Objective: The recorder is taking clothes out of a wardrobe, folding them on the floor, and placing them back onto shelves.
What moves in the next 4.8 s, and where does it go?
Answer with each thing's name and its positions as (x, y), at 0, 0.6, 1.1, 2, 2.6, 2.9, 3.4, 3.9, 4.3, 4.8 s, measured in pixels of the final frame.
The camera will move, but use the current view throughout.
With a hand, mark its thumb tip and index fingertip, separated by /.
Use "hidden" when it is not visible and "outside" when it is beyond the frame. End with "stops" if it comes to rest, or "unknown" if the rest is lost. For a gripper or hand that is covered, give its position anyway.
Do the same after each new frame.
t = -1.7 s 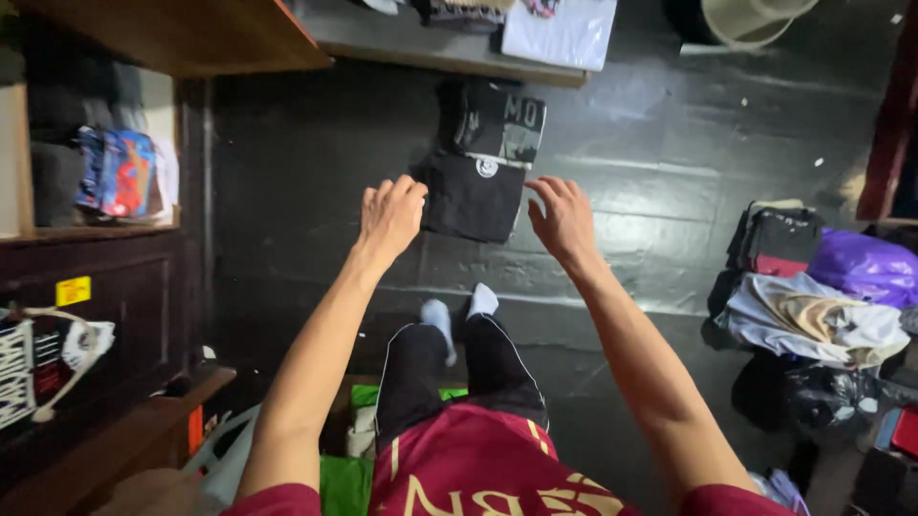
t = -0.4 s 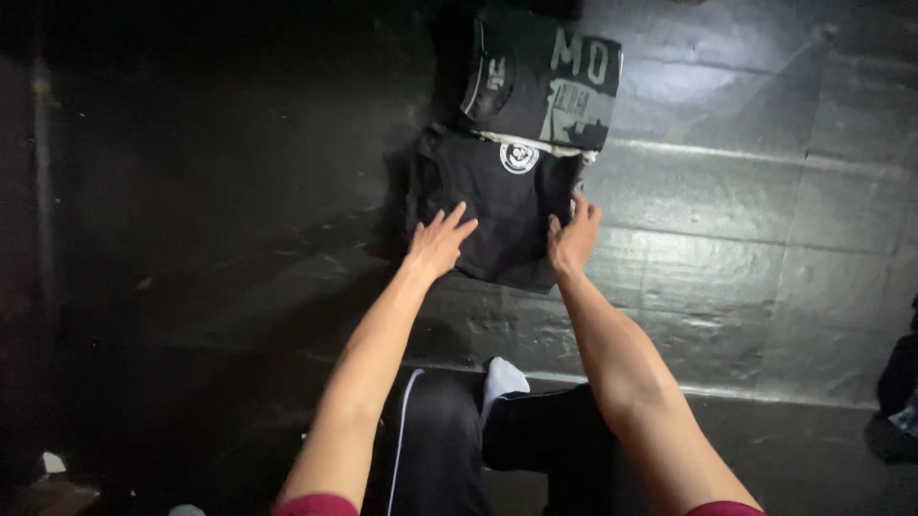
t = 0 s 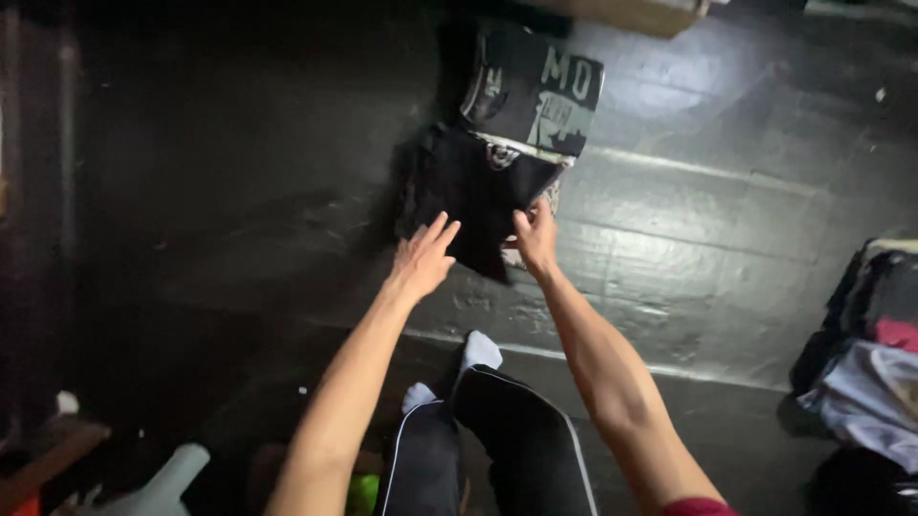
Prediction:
black folded T-shirt with round white logo: (480, 198) (496, 214) hidden hidden hidden hidden hidden hidden hidden hidden
left hand: (452, 255)/(455, 220) (379, 197)/(438, 167) unknown
right hand: (517, 208)/(525, 197) (617, 259)/(633, 236) unknown

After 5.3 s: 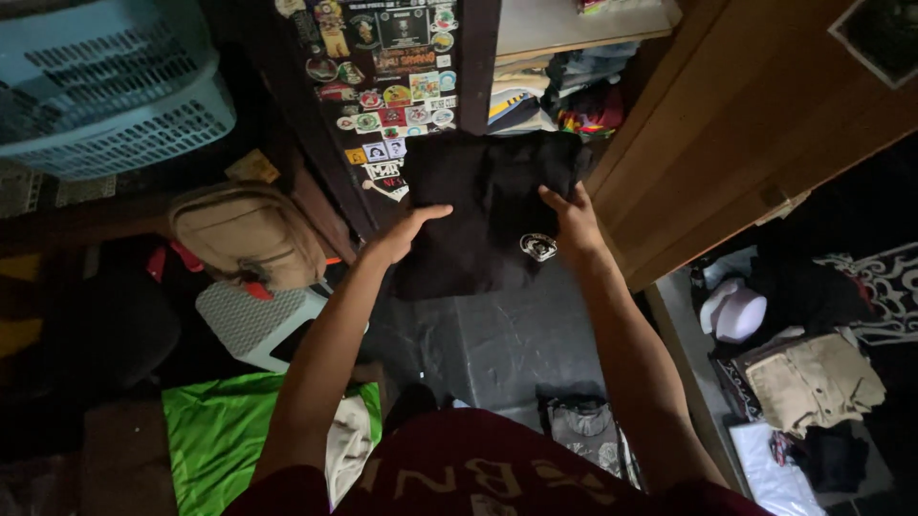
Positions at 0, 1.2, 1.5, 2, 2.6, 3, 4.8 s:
black folded T-shirt with round white logo: (485, 212) (416, 182) (379, 180) (390, 185) (434, 136) (462, 152) (515, 151)
left hand: (447, 208)/(439, 188) (379, 186)/(381, 188) (347, 185)/(337, 177) (355, 184)/(334, 165) (384, 129)/(382, 126) (417, 135)/(404, 124) (479, 126)/(478, 123)
right hand: (542, 187)/(549, 167) (461, 154)/(466, 138) (418, 145)/(419, 133) (431, 154)/(432, 138) (494, 121)/(496, 115) (515, 133)/(523, 115) unknown

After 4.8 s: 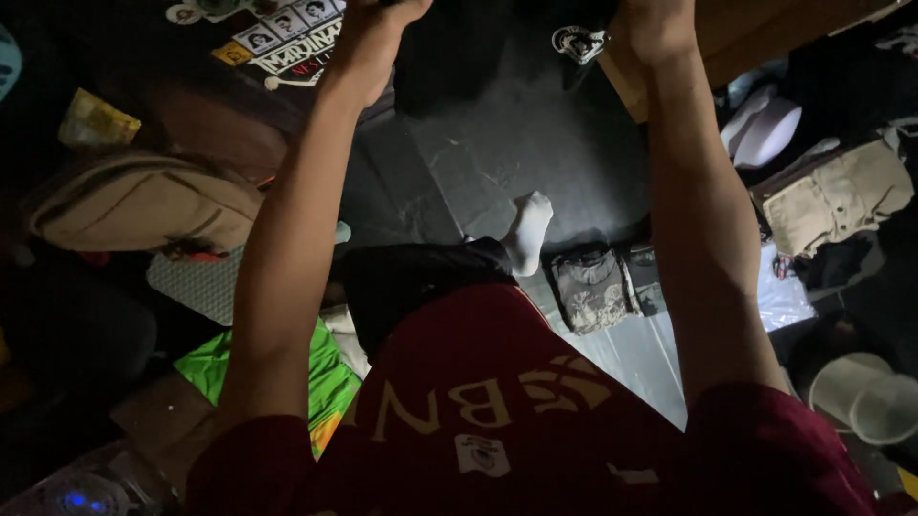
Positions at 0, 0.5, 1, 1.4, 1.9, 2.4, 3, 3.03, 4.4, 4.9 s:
black folded T-shirt with round white logo: (495, 36) (505, 29) (517, 17) outside outside outside outside outside outside outside
left hand: (426, 6)/outside (426, 2)/(420, 1) outside outside outside outside outside outside outside outside

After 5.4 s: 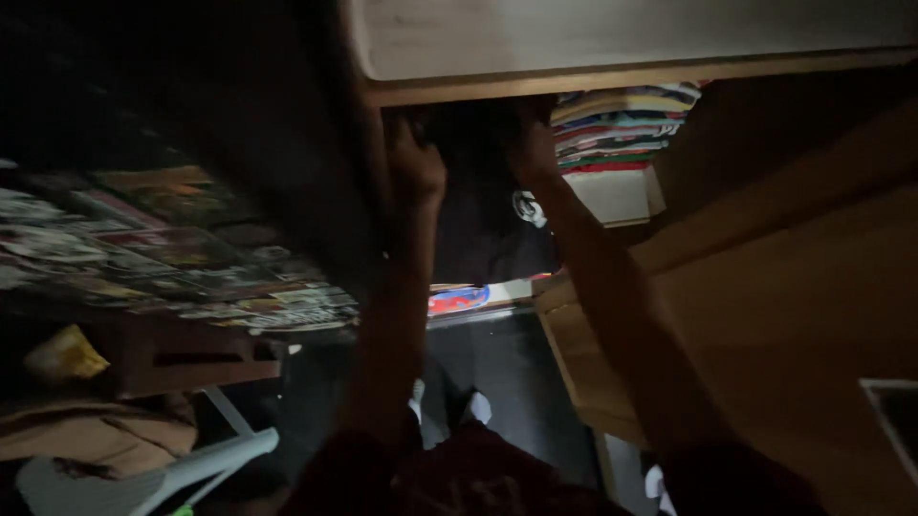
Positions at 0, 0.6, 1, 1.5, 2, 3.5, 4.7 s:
black folded T-shirt with round white logo: (478, 186) (463, 195) (473, 195) (465, 169) (477, 176) stops
left hand: (425, 142)/(407, 113) (458, 167)/(452, 162) (450, 124)/(447, 108) (489, 194)/(475, 163) (520, 249)/(529, 224) outside outside
right hand: (503, 126)/(506, 107) (530, 256)/(555, 233) (541, 246)/(555, 219) (522, 214)/(518, 196) (563, 260)/(562, 247) outside outside

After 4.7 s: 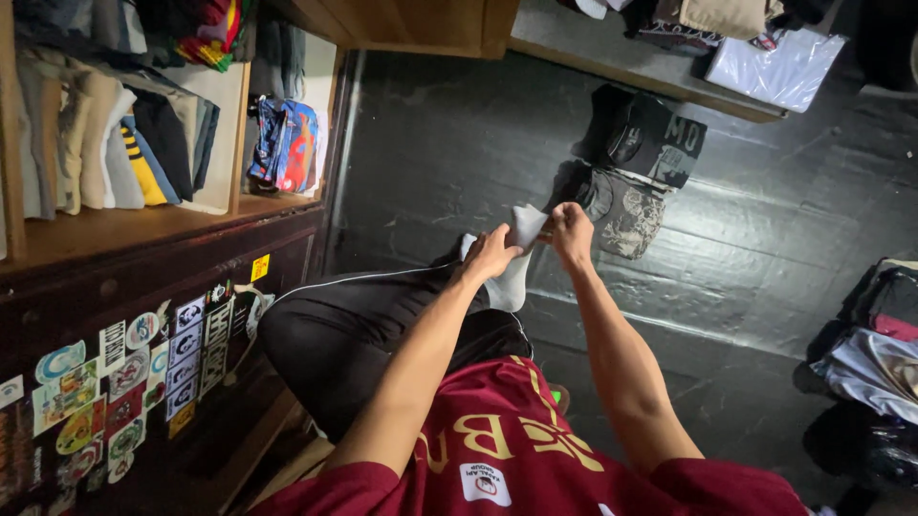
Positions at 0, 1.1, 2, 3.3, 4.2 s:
left hand: (521, 250)/(507, 228) (513, 255)/(499, 232) (475, 207)/(466, 198) (50, 388)/(24, 381) outside
right hand: (555, 207)/(552, 210) (550, 227)/(540, 224) (544, 173)/(553, 163) (127, 277)/(108, 273) (171, 509)/(171, 504)

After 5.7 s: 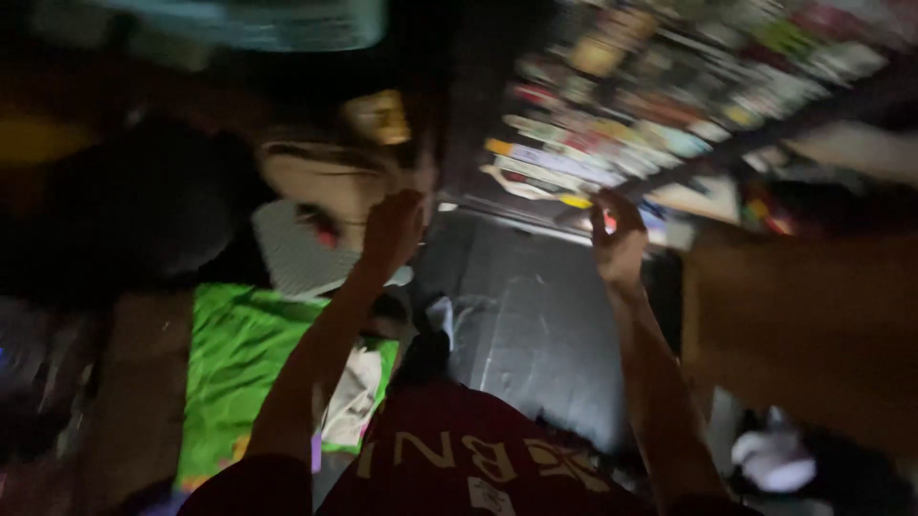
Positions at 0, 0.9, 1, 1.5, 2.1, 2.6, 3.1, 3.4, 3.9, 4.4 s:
left hand: (424, 211)/(422, 205) (791, 491)/(793, 490) (822, 510)/(823, 509) outside outside outside outside outside outside outside/(542, 510)
right hand: (597, 208)/(598, 196) outside outside outside outside outside outside outside outside (552, 513)/(567, 515)

